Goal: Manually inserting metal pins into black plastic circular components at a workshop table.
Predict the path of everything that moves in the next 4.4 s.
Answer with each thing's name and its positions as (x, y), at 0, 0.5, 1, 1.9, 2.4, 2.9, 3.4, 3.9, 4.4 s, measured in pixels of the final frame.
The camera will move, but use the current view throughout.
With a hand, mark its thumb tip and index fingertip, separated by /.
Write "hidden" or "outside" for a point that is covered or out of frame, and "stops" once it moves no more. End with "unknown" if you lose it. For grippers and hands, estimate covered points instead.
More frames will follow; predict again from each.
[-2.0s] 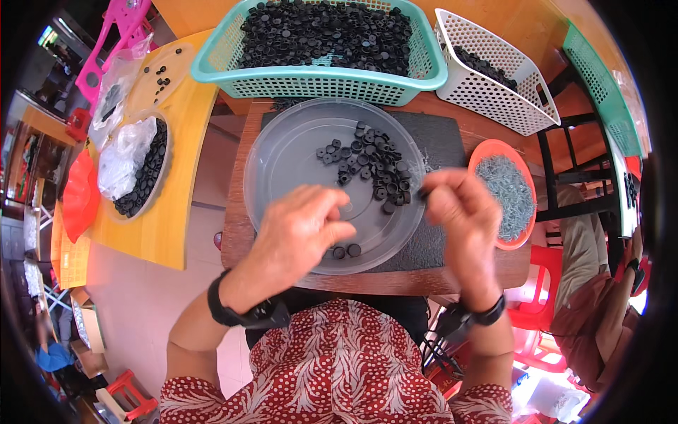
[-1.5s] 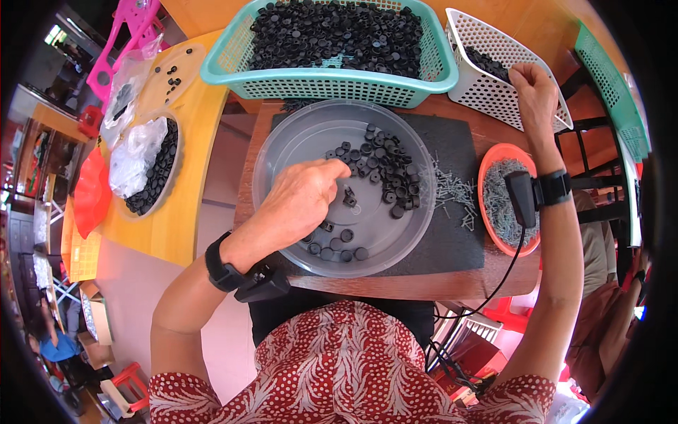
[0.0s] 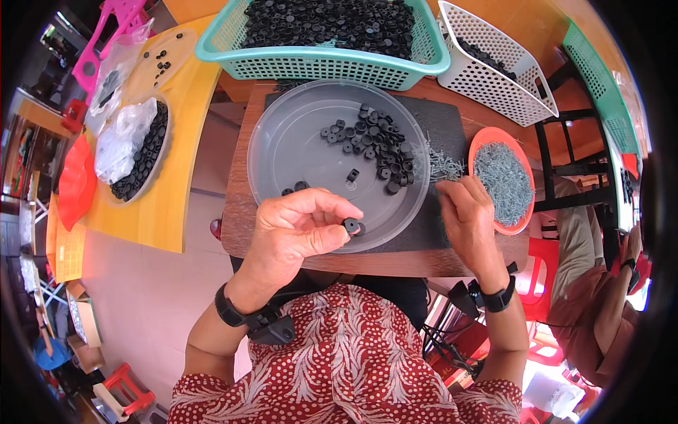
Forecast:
black plastic disc with hole: (351, 225) (357, 228) (354, 227) (358, 235) (325, 208) (331, 203) (337, 213) (343, 223) (348, 223)
small metal pin: hidden (391, 221) (367, 230) (347, 216) (336, 209) (341, 211) (346, 213) hidden hidden
black plastic round cap: (353, 175) (353, 175) (353, 175) (353, 175) (350, 176) (345, 205) (357, 214) (357, 218) (354, 220)
left hand: (346, 231)/(354, 209) (353, 232)/(363, 213) (352, 233)/(356, 213) (354, 239)/(358, 224) (322, 211)/(322, 197) (329, 206)/(331, 189) (334, 222)/(334, 201) (346, 231)/(341, 213) (349, 234)/(341, 212)
right hand: (447, 199)/(445, 188) (387, 233)/(401, 217) (374, 237)/(386, 229) (373, 242)/(378, 235) (360, 184)/(365, 175) (350, 219)/(352, 200) (367, 225)/(365, 197) (366, 228)/(364, 201) (363, 231)/(361, 205)

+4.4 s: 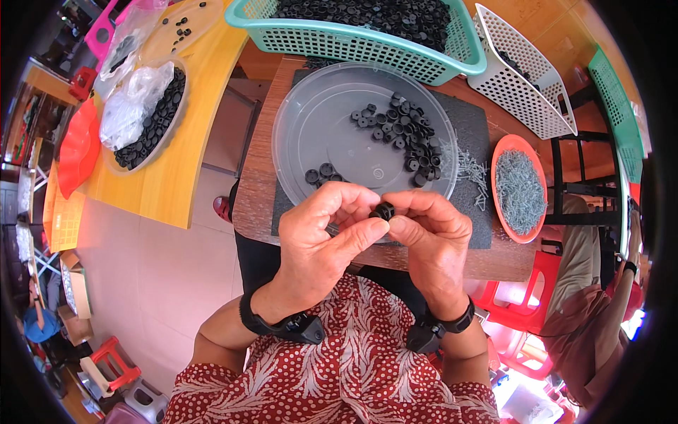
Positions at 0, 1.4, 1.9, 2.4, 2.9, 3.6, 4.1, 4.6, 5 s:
black plastic disc with hole: (377, 213) (390, 220) (392, 218) (398, 218) (393, 220) (480, 156) (528, 77) hidden hidden
black plastic round cap: (387, 211) (400, 219) (402, 216) (409, 217) (404, 218) (485, 155) (530, 77) hidden hidden
left hand: (379, 224)/(372, 201) (391, 236)/(390, 199) (395, 231)/(391, 202) (404, 232)/(399, 206) (402, 235)/(388, 210) (332, 131)/(331, 122) (339, 119)/(363, 105) (352, 148)/(384, 143) (355, 173)/(369, 161)
right hand: (391, 223)/(393, 196) (401, 227)/(405, 213) (401, 226)/(404, 212) (404, 228)/(410, 215) (403, 235)/(407, 211) (468, 168)/(482, 153) (522, 81)/(529, 76) (521, 68)/(525, 58) (507, 139)/(511, 126)

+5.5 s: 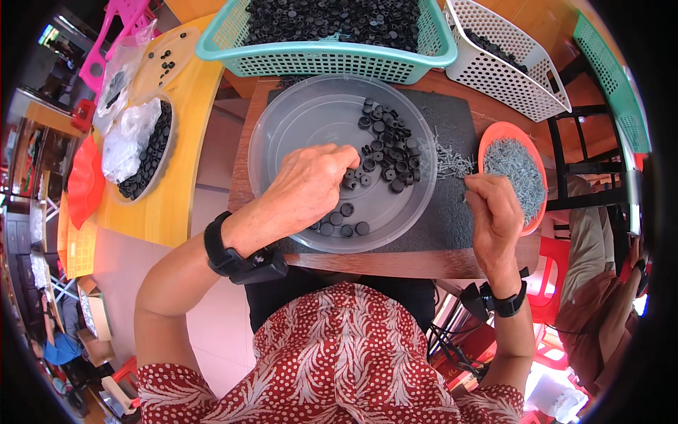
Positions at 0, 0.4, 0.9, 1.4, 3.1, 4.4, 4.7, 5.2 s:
black plastic disc with hole: (350, 173) (344, 179) (335, 188) (342, 209) (351, 218) (352, 214) stops
left hand: (333, 176)/(348, 168) (340, 187)/(342, 176) (330, 191)/(338, 178) (335, 210)/(344, 200) (345, 216)/(350, 209) (347, 220)/(350, 203) (346, 220)/(351, 202) (352, 221)/(357, 203)
right hand: (473, 193)/(476, 184) (475, 203)/(477, 193) (472, 207)/(473, 194) (475, 225)/(476, 196) (455, 196)/(455, 173) (477, 206)/(473, 189) (465, 223)/(462, 206) (480, 189)/(479, 185)

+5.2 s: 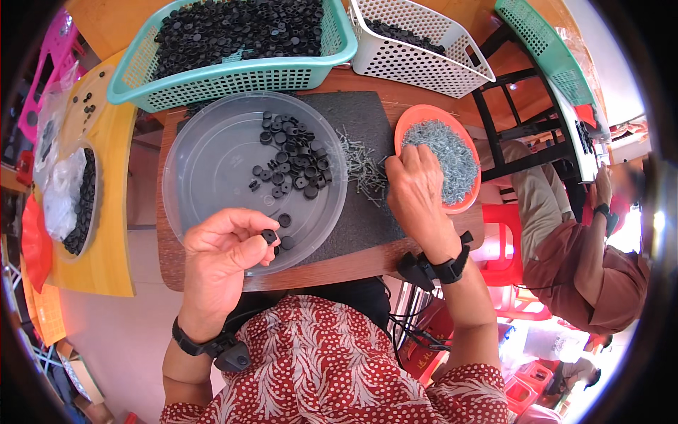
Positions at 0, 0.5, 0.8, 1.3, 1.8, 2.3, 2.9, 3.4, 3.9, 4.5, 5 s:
black plastic disc with hole: (268, 236) (275, 239) (274, 240) (280, 244) (280, 246) (278, 241) (236, 224) (243, 225) (251, 231) (266, 236) (265, 239)
small metal pin: hidden hidden (313, 228) (291, 243) (288, 243) (269, 234) (247, 222) (252, 223) (257, 231) hidden hidden
black plastic round cap: hidden hidden hidden hidden hidden hidden (264, 226) (262, 227) (252, 235) (264, 237) (261, 236)
left hand: (264, 242)/(267, 223) (267, 244)/(274, 226) (267, 244)/(277, 226) (277, 249)/(280, 232) (280, 251)/(282, 234) (278, 247)/(279, 228) (232, 229)/(236, 214) (239, 228)/(242, 214) (247, 239)/(249, 215) (270, 247)/(260, 230) (271, 247)/(259, 233)
right hand: (402, 178)/(400, 175) (393, 179)/(395, 182) (327, 233)/(326, 216) (302, 247)/(304, 235) (300, 243)/(301, 235) (291, 236)/(293, 229) (309, 208)/(299, 196) (290, 231)/(290, 225) (279, 241)/(270, 218) (291, 242)/(288, 214) (286, 245)/(282, 218)

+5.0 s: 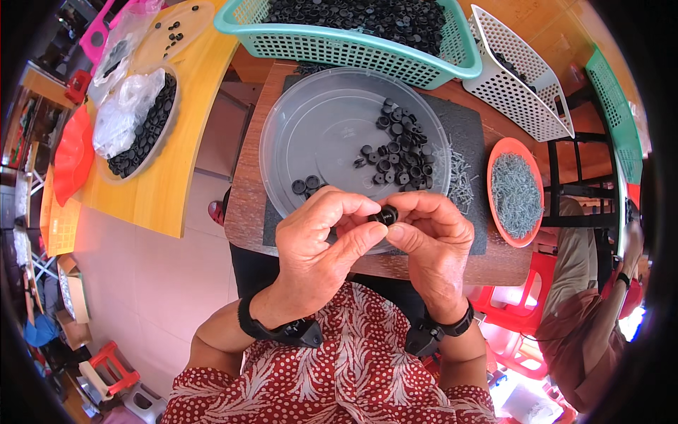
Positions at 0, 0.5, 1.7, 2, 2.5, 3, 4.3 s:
black plastic disc with hole: (376, 218) (376, 218) (385, 224) (386, 223) (384, 228) (390, 227) (394, 221)
black plastic round cap: (389, 214) (385, 215) (397, 222) (399, 223) (398, 228) (404, 226) (409, 221)
left hand: (380, 227)/(372, 210) (380, 231)/(371, 209) (388, 238)/(384, 210) (388, 241)/(387, 205) (388, 247)/(386, 212) (396, 239)/(391, 213) (390, 216)/(385, 205)
right hand: (387, 229)/(395, 202) (386, 230)/(393, 204) (401, 226)/(402, 209) (402, 228)/(405, 213) (399, 230)/(401, 218) (402, 230)/(407, 223) (383, 233)/(403, 211)

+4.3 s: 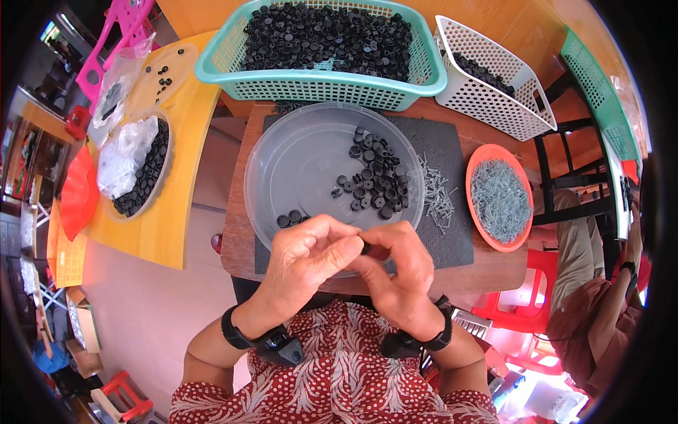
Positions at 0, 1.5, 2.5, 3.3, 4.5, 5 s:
black plastic disc with hole: (337, 192) (360, 233) (344, 244) (348, 243) (361, 253) (357, 256)
small metal pin: hidden hidden hidden (423, 234) (373, 254) (367, 255)
left hand: (357, 243)/(354, 233) (355, 237)/(358, 223) (355, 254)/(353, 234) (355, 253)/(355, 234) (360, 259)/(366, 238) (359, 266)/(361, 247)
right hand: (356, 258)/(368, 237) (374, 246)/(377, 237) (373, 268)/(377, 253) (430, 244)/(436, 243) (382, 267)/(386, 251) (380, 265)/(384, 251)

